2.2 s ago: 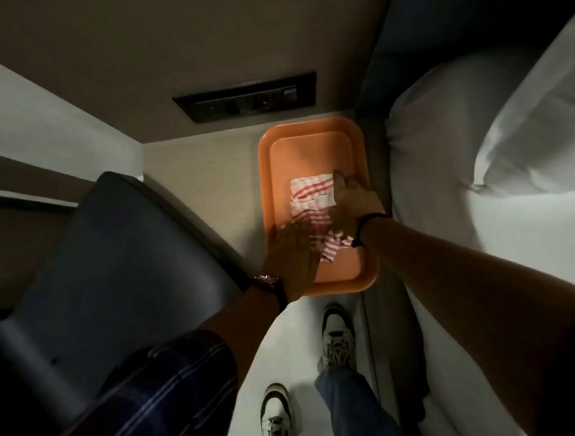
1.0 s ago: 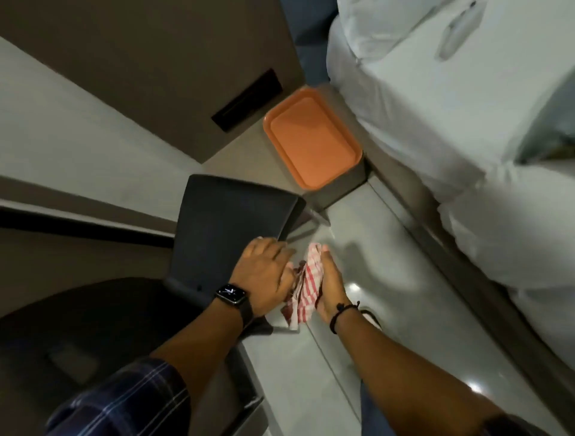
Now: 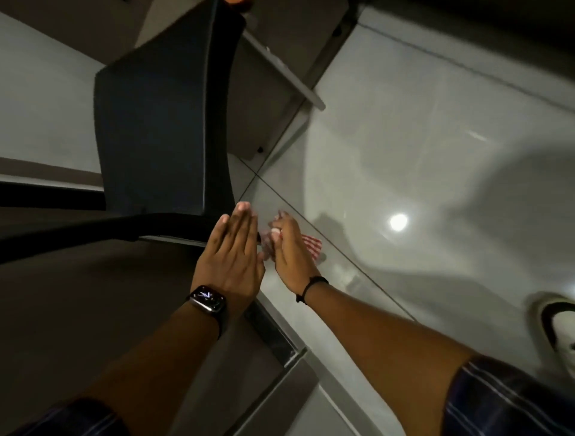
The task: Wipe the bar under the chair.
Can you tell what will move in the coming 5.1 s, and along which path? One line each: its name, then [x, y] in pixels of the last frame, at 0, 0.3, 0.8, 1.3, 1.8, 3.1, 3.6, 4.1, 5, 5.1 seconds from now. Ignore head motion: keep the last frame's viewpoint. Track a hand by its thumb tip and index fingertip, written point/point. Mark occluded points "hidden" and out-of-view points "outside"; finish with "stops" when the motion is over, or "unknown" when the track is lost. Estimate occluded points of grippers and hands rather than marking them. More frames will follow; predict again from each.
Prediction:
red and white checked cloth: [292, 245] [304, 246] [300, 261] [297, 260] [291, 239] [316, 254] [300, 238] [285, 234] [277, 242] [278, 225]
left hand: [263, 248]/[249, 207] [266, 245]/[253, 206] [259, 241]/[248, 202] [260, 242]/[253, 205] [275, 240]/[266, 206] [239, 237]/[243, 203] [224, 241]/[238, 202] [235, 240]/[236, 203] [238, 243]/[237, 201] [236, 230]/[234, 187]
right hand: [264, 242]/[269, 224] [283, 219]/[277, 212] [314, 244]/[302, 240] [307, 243]/[302, 240] [267, 241]/[269, 224] [310, 242]/[298, 243] [285, 227]/[280, 214] [271, 232]/[280, 213] [266, 226]/[252, 232] [282, 209]/[268, 213]

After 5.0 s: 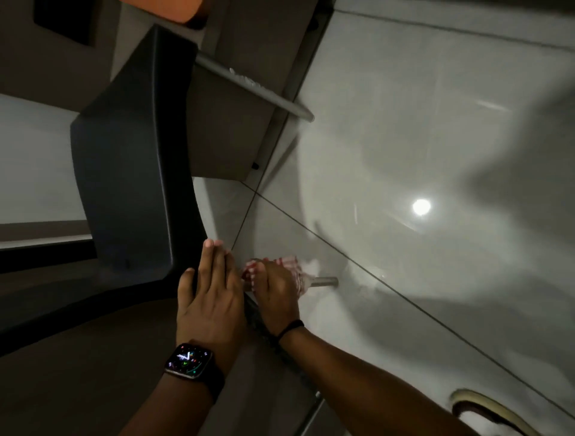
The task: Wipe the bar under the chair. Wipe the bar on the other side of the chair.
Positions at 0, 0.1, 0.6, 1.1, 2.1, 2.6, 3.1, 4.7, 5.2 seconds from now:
red and white checked cloth: [279, 274] [273, 259] [237, 42] [231, 54] [240, 65] [251, 72] [255, 82] [269, 81] [266, 80]
left hand: [229, 290]/[222, 242] [222, 279]/[213, 230] [158, 7]/outside [182, 11]/outside [187, 23]/[178, 20] [188, 19]/[176, 16] [187, 27]/[172, 13] [192, 39]/[178, 21] unknown
right hand: [262, 260]/[250, 266] [274, 241]/[263, 244] outside/[238, 31] [222, 30]/[222, 45] [232, 49]/[249, 53] [247, 71]/[254, 55] [258, 70]/[263, 75] [264, 68]/[264, 75] unknown

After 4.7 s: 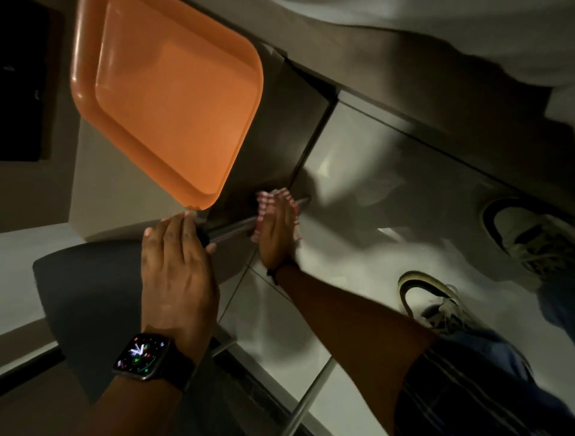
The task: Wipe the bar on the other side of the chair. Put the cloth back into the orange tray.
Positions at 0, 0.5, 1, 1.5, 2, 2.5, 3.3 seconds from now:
red and white checked cloth: [276, 214] [274, 219] [272, 224] [256, 254] [293, 218] [264, 222] [263, 234]

